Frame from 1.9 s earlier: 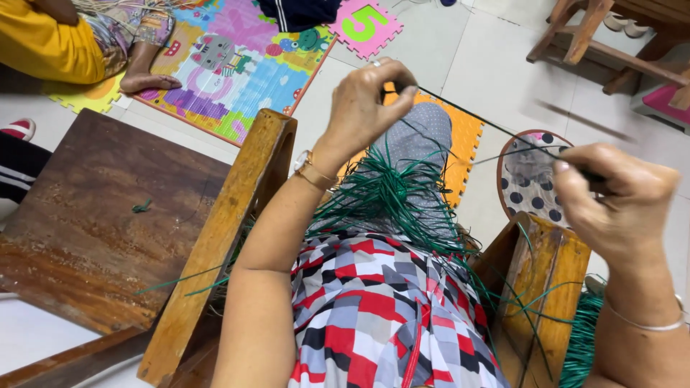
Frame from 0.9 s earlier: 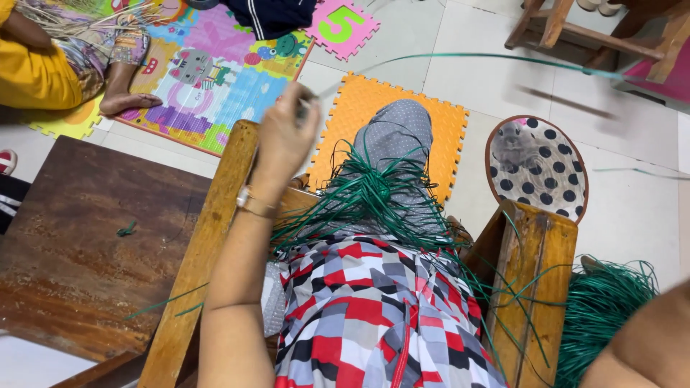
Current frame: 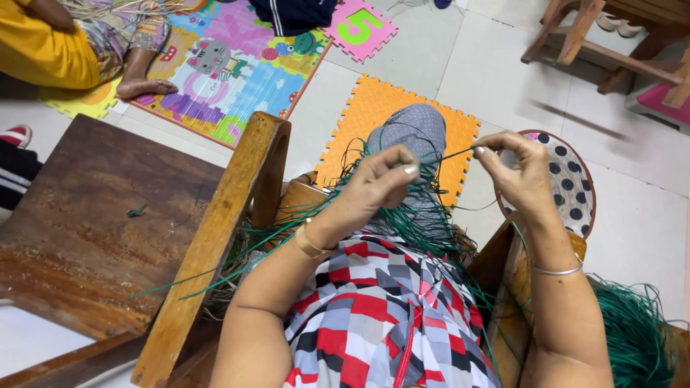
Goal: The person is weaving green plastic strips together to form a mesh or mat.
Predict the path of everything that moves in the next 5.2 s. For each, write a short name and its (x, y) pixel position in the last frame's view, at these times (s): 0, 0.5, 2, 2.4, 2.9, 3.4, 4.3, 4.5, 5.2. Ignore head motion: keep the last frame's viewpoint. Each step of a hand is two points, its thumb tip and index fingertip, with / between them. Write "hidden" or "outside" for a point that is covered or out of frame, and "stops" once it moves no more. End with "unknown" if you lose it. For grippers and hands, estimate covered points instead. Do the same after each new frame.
single green plastic strip: (451, 155) (349, 128) (341, 40) (429, 139) (380, 106) (335, 136) (475, 143) (479, 141) (446, 124)
left hand: (414, 169)/(419, 172) (145, 127)/(154, 136) (423, 121)/(424, 122) (460, 161)/(455, 164) (242, 100)/(242, 121) (127, 88)/(146, 108) (438, 155)/(440, 165) (438, 158)/(439, 167) (276, 113)/(277, 117)
right hand: (477, 150)/(473, 145) (536, 148)/(531, 145) (595, 131)/(603, 116) (480, 146)/(478, 146) (541, 133)/(540, 131) (545, 186)/(541, 187) (530, 99)/(538, 103) (549, 91)/(555, 95) (642, 122)/(649, 131)

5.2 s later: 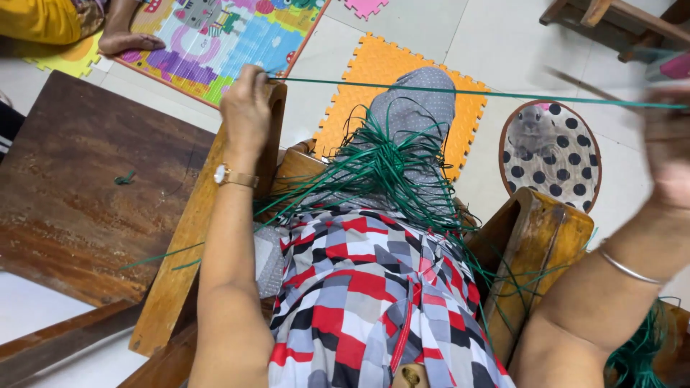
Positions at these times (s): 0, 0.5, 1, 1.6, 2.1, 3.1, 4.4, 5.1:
single green plastic strip: (458, 92) (419, 99) (397, 92) (366, 111) (253, 131) (373, 106) (394, 123) (429, 112)
left hand: (267, 75)/(268, 79) (182, 51)/(191, 52) (342, 126)/(345, 122) (367, 138)/(367, 110) (217, 129)/(211, 144) (379, 138)/(379, 141) (384, 156)/(384, 158) (373, 158)/(370, 166)
right hand: (685, 95)/outside (464, 136)/(459, 141) (399, 146)/(399, 149) (405, 146)/(403, 149) (402, 144)/(402, 150) (395, 146)/(396, 144) (391, 167)/(392, 153) (437, 102)/(433, 95)

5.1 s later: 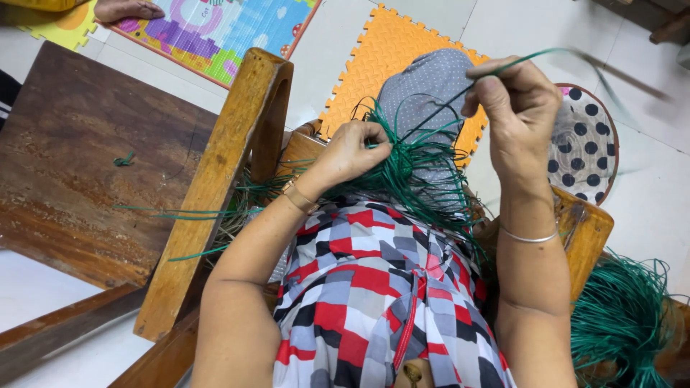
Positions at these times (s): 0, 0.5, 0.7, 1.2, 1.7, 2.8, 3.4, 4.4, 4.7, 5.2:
green plastic strip weaving: (399, 160) (395, 159) (392, 162) (398, 161) (400, 154) (421, 136) (417, 140) (412, 143) (422, 147) (426, 149)
left hand: (386, 147)/(382, 154) (393, 147)/(390, 150) (387, 146)/(392, 153) (395, 151)/(392, 151) (388, 144)/(385, 151) (417, 139)/(398, 163) (422, 154)/(416, 153) (408, 155)/(410, 152) (411, 149)/(405, 157) (419, 162)/(400, 163)
right hand: (462, 89)/(458, 80) (395, 146)/(398, 141) (399, 156)/(393, 151) (399, 143)/(400, 137) (379, 189)/(393, 188) (494, 190)/(504, 136) (426, 155)/(420, 136) (423, 149)/(417, 136) (443, 138)/(443, 137) (312, 201)/(320, 198)

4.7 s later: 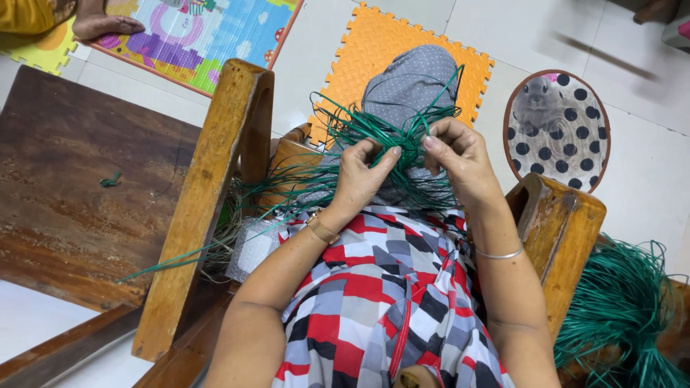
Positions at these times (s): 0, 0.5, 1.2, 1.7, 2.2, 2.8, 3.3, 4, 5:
green plastic strip weaving: (404, 149) (411, 149) (411, 144) (404, 146) (405, 150) (399, 158) (390, 156) (387, 155) (396, 157)
left hand: (395, 151)/(389, 160) (404, 164)/(386, 165) (411, 156)/(407, 156) (370, 157)/(365, 173) (397, 150)/(393, 145) (389, 164)/(391, 166) (394, 168)/(394, 168) (392, 167)/(397, 165) (386, 161)/(389, 154)
right hand: (423, 140)/(424, 138) (294, 213)/(302, 210) (263, 282)/(262, 275) (397, 162)/(423, 156) (397, 172)/(404, 170) (405, 179)/(405, 165) (393, 155)/(393, 154) (392, 154)/(393, 149) (401, 178)/(403, 169)

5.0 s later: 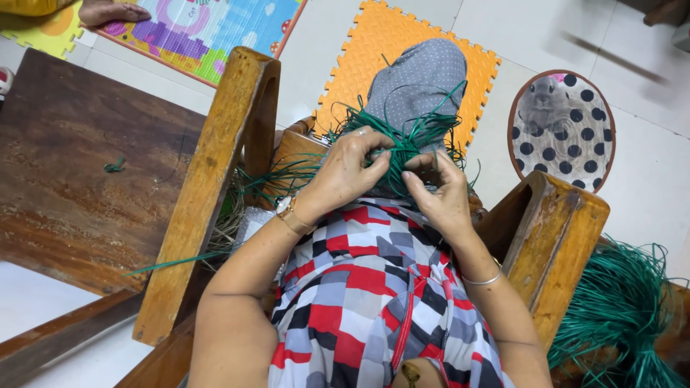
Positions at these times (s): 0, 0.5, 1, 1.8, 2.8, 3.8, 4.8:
green plastic strip weaving: (401, 151) (396, 151) (391, 159) (392, 141) (405, 144) (409, 143) (391, 143)
left hand: (391, 154)/(395, 148) (388, 153)/(387, 153) (383, 158)/(378, 159) (386, 134)/(392, 130) (394, 151)/(397, 147) (402, 156)/(403, 152) (396, 158)/(395, 157)
right hand: (405, 172)/(409, 163) (398, 168)/(403, 149) (380, 142)/(382, 136) (384, 170)/(383, 170) (409, 162)/(407, 166) (413, 162)/(412, 162) (391, 137)/(390, 134)

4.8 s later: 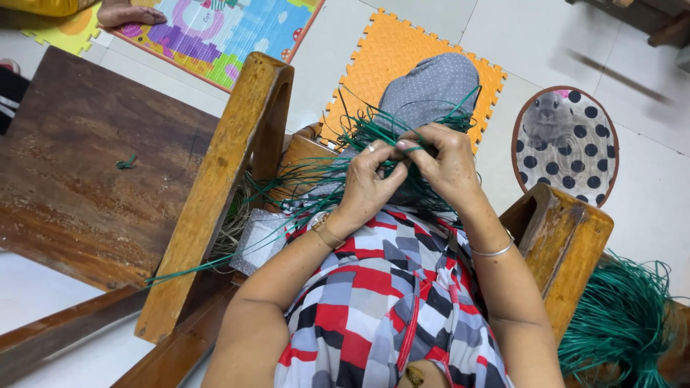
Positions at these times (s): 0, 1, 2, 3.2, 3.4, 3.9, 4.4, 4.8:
green plastic strip weaving: (401, 149) (414, 154) (418, 149) (404, 147) (400, 150) (414, 154) (417, 147) (423, 148)
left hand: (405, 163)/(404, 162) (402, 155)/(400, 156) (408, 157)/(407, 158) (409, 171)/(403, 169) (409, 170)/(404, 169) (401, 160)/(397, 161) (403, 148)/(401, 151) (409, 158)/(409, 161)
right hand: (401, 143)/(401, 139) (429, 188)/(434, 189) (417, 169)/(418, 167) (403, 148)/(402, 144) (406, 152)/(404, 146) (401, 188)/(407, 189) (422, 164)/(422, 168) (416, 171)/(420, 170)

